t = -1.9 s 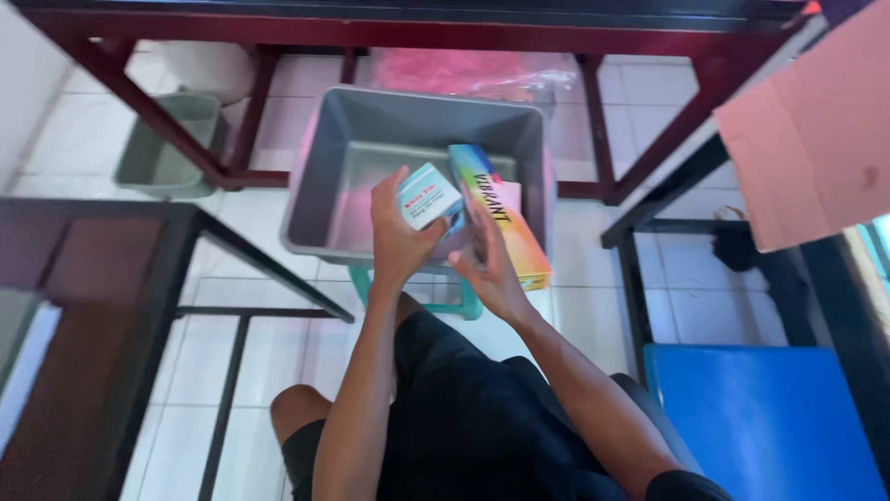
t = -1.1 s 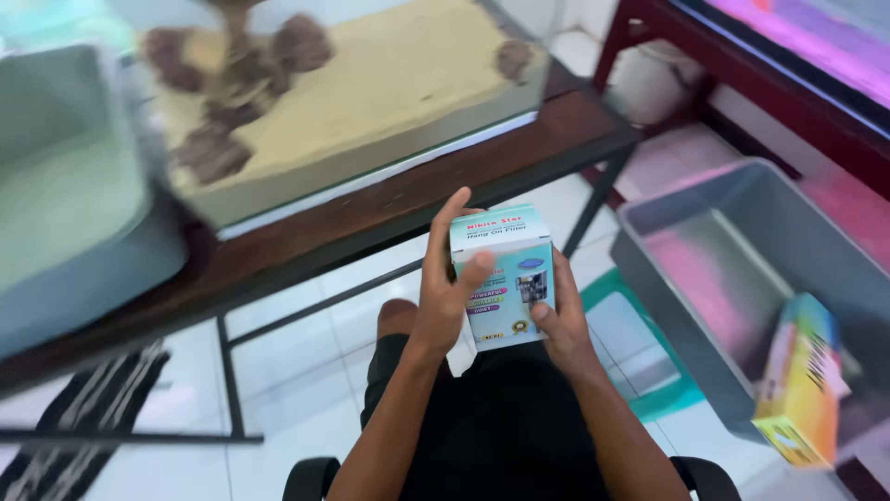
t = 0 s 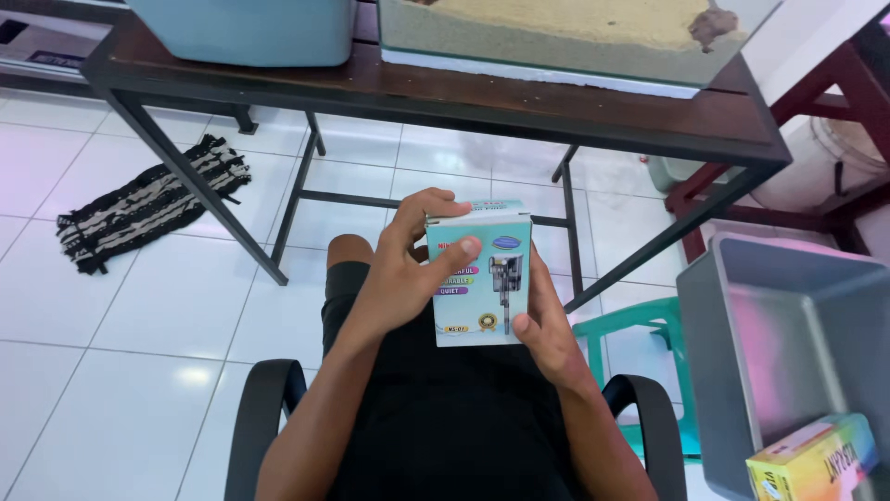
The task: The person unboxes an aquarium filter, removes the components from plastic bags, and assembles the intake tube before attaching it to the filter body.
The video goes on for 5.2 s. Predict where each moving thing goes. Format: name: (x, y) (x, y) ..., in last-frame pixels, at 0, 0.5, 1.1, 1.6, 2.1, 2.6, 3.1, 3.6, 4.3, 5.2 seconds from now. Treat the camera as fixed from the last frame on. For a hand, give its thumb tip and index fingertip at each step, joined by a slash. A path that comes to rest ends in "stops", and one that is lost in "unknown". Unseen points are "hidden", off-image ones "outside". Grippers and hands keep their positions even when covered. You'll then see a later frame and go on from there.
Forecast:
teal and white filter box: (480, 276) (511, 243) (489, 205) (486, 208) (513, 156) (536, 70) (529, 69) (532, 68) (526, 83) (528, 93)
left hand: (477, 250)/(465, 211) (511, 263)/(474, 175) (462, 193)/(437, 128) (456, 197)/(436, 139) (488, 130)/(477, 79) (517, 40)/outside (501, 40)/(505, 23) (505, 34)/(505, 17) (497, 46)/(502, 25) (506, 55)/(502, 20)
right hand: (514, 320)/(517, 230) (478, 311)/(568, 230) (525, 253)/(531, 189) (518, 256)/(526, 189) (554, 199)/(551, 154) (549, 122)/(570, 71) (575, 99)/(564, 68) (558, 97)/(561, 71) (551, 113)/(560, 81) (559, 134)/(566, 103)

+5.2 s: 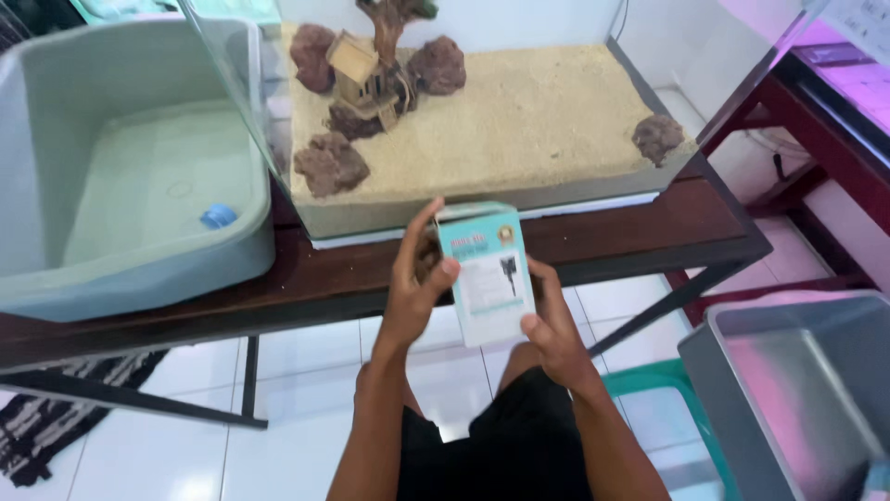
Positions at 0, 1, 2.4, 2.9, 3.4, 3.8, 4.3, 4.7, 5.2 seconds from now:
teal and white filter box: (487, 274) (451, 349) (349, 433) (355, 422) (411, 390) (473, 358) (520, 356) (533, 356) (511, 371)
small clear bag of parts: hidden hidden (349, 398) (372, 396) (447, 329) (553, 244) (551, 228) stops
filter body in plastic bag: hidden hidden hidden hidden (421, 383) (472, 345) (520, 347) (533, 350) (526, 371)
left hand: (455, 264)/(437, 201) (463, 394)/(439, 324) (375, 475)/(313, 403) (392, 457)/(320, 383) (437, 431)/(372, 328) (479, 398)/(442, 295) (515, 404)/(499, 297) (524, 405)/(512, 299) (523, 414)/(513, 319)
right hand: (535, 314)/(527, 254) (561, 295)/(550, 244) (381, 435)/(347, 420) (388, 407)/(379, 390) (459, 339)/(442, 304) (563, 256)/(569, 226) (558, 257)/(554, 229) (567, 239)/(568, 238) (533, 384)/(523, 350)

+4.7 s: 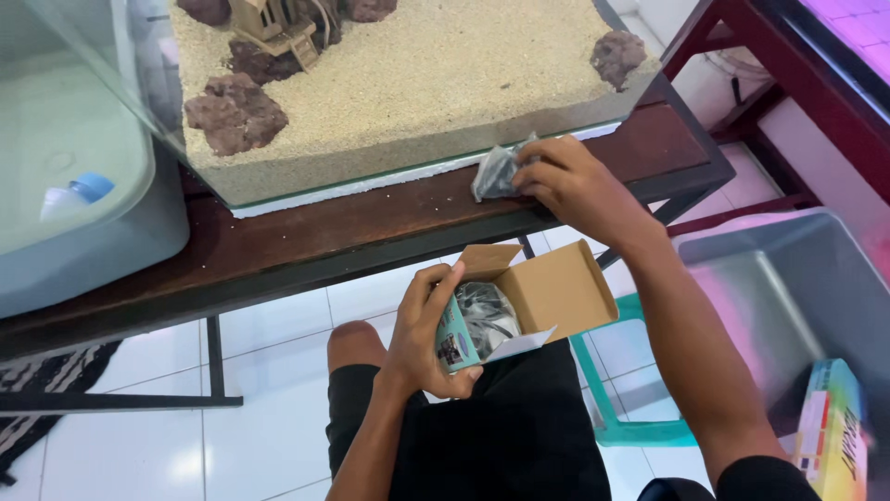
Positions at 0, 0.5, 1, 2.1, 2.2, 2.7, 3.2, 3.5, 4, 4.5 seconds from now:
teal and white filter box: (487, 319) (465, 337) (443, 345) (407, 366) (401, 370) (377, 401) (382, 384) (373, 376) (377, 364) (403, 350)
filter body in plastic bag: (487, 313) (482, 336) hidden (435, 351) (443, 343) (425, 314) (365, 214) (344, 212) (352, 209) (357, 201)
left hand: (482, 371)/(460, 260) (482, 379)/(464, 282) (466, 382)/(447, 285) (430, 401)/(391, 295) (433, 413)/(396, 305) (380, 435)/(348, 309) (375, 423)/(351, 309) (354, 406)/(335, 295) (359, 395)/(342, 289) (372, 387)/(371, 280)
right hand: (520, 187)/(520, 185) (490, 348)/(478, 313) (463, 364)/(454, 337) (434, 417)/(402, 317) (418, 398)/(408, 330) (444, 268)/(438, 263) (425, 139)/(413, 149) (385, 159)/(381, 166) (388, 238)/(374, 153) (524, 321)/(477, 213)

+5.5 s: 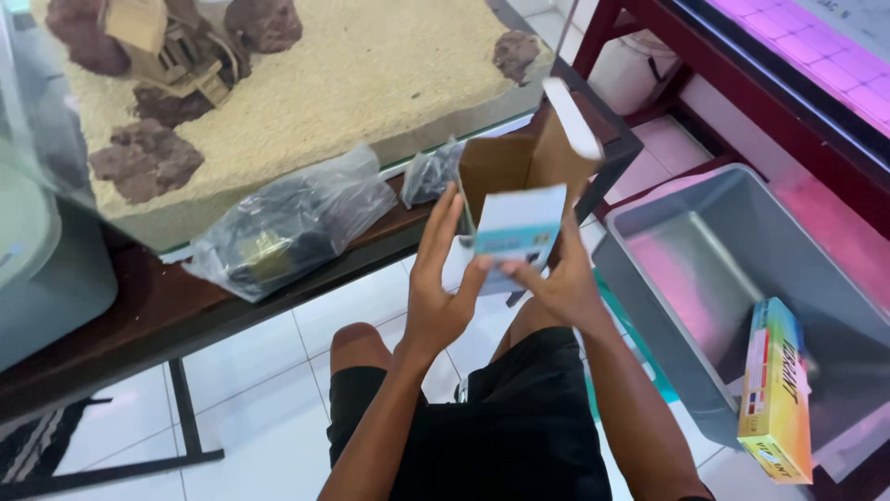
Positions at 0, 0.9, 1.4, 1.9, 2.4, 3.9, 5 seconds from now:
teal and white filter box: (512, 223) (325, 268) (155, 326) (175, 253) stops
small clear bag of parts: (431, 173) (431, 173) (431, 173) (431, 173) (431, 173) (422, 275) (409, 329)
filter body in plastic bag: (289, 225) (289, 225) (302, 206) (319, 213) (327, 215) stops
left hand: (487, 255)/(459, 195) (326, 335)/(215, 282) (184, 382)/(16, 346) (209, 300)/(75, 265) (225, 307)/(83, 308) (420, 282)/(429, 241) (418, 318)/(424, 304)
right hand: (506, 270)/(544, 193) (416, 303)/(378, 241) (276, 292)/(237, 244) (300, 268)/(277, 211) (306, 277)/(295, 204) (448, 292)/(436, 257) (413, 302)/(401, 296)

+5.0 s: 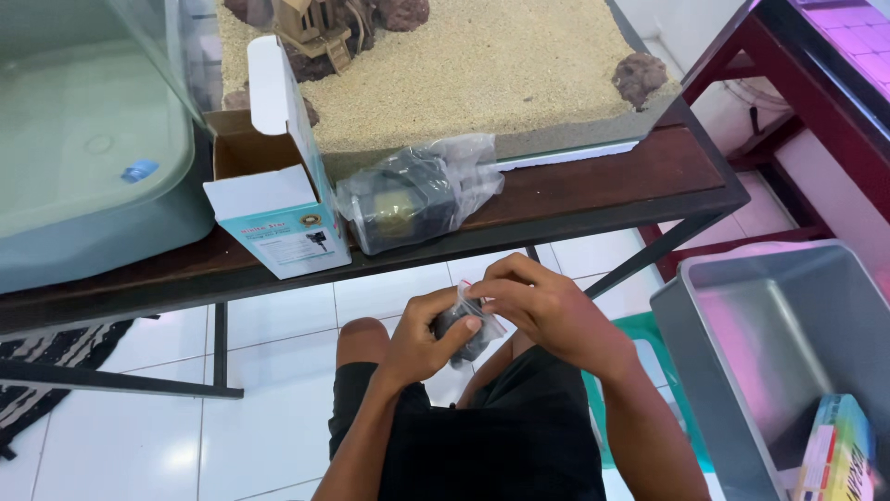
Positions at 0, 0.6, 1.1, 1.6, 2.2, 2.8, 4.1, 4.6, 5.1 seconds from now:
small clear bag of parts: (466, 327) (457, 298) (480, 284) (481, 287) (481, 286) (474, 291) (490, 289) (505, 281) (499, 273)
short smooth black tube: hidden (521, 227) (515, 200) (503, 203) stops
smooth black tube: hidden hidden hidden hidden hidden hidden hidden (520, 266) (539, 180)
left hand: (478, 319)/(485, 306) (455, 276)/(468, 287) (475, 285)/(487, 252) (498, 294)/(492, 255) (488, 291)/(485, 252) (476, 291)/(473, 251) (486, 289)/(483, 269) (495, 274)/(486, 262) (484, 274)/(500, 262)
right hand: (483, 302)/(473, 294) (536, 239)/(544, 227) (509, 214)/(524, 187) (502, 272)/(496, 267) (502, 279)/(496, 275) (498, 287)/(501, 276) (501, 276)/(494, 271) (522, 270)/(522, 256) (547, 193)/(553, 175)

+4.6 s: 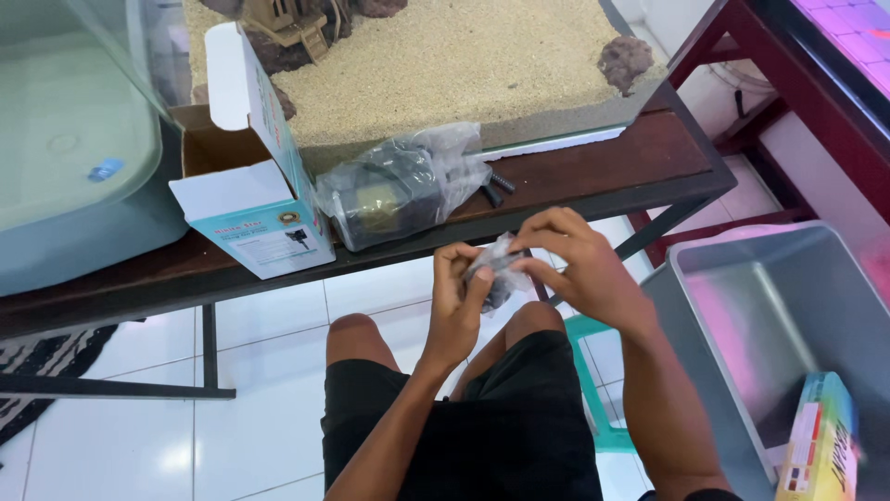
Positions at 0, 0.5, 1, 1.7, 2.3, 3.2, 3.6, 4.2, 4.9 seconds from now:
small clear bag of parts: (494, 274) (488, 266) (497, 263) (490, 269) (494, 274) (505, 264) (499, 255) (494, 266) (446, 274)
smooth black tube: (509, 259) (526, 170) stops
left hand: (484, 267)/(475, 254) (473, 267)/(489, 254) (487, 274)/(501, 255) (475, 279)/(469, 268) (468, 273)/(479, 260) (470, 271)/(465, 250) (466, 263)/(472, 255) (475, 273)/(462, 249) (414, 280)/(413, 263)
right hand: (511, 262)/(510, 248) (535, 183)/(540, 164) (513, 246)/(507, 248) (506, 265)/(509, 279) (498, 272)/(500, 266) (560, 181)/(557, 169) (548, 250)/(545, 238) (520, 260)/(518, 257) (463, 274)/(466, 268)

